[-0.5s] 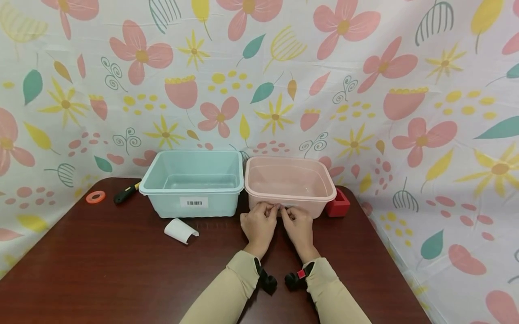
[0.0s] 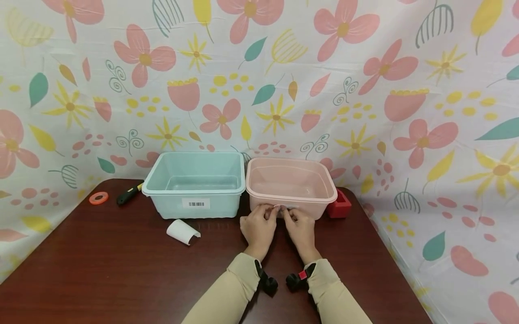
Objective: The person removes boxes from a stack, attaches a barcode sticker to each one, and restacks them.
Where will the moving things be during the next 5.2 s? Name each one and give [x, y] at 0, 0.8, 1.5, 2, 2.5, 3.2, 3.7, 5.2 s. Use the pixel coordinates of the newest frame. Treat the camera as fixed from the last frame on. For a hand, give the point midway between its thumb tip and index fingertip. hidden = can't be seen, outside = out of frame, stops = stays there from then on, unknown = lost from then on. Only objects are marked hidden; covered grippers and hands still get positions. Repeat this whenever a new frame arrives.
left hand: [284, 209] [281, 208] [282, 208] [282, 210] [279, 214] [268, 222] [237, 205] unknown
right hand: [294, 215] [300, 216] [303, 217] [303, 217] [305, 217] [302, 217] [292, 212] unknown

